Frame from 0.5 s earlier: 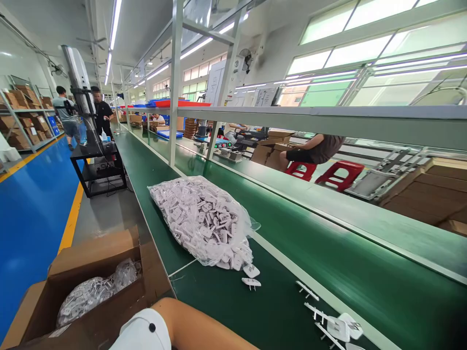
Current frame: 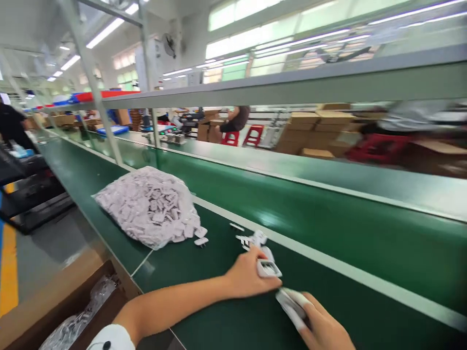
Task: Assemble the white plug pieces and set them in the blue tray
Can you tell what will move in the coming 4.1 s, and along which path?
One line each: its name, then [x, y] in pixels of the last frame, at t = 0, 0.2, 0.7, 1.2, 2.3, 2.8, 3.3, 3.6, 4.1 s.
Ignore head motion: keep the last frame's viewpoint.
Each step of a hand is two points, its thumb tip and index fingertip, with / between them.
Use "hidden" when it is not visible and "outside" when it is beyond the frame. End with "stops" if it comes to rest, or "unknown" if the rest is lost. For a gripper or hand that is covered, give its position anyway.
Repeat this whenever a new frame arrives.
white plug housing: [269, 269] [286, 287] [293, 305] [288, 298] [287, 299] [286, 299] [299, 307] [297, 306] [309, 329]
white pronged plug plate: hidden [332, 299] [322, 301] [312, 296] [295, 288] [292, 284] [301, 288] [296, 286] [310, 308]
left hand: [281, 285]/[269, 262] [306, 310]/[297, 292] [317, 324]/[309, 308] [314, 316]/[298, 290] [311, 306]/[290, 283] [304, 292]/[283, 281] [297, 332]/[299, 291] [298, 329]/[294, 297] outside/[294, 325]

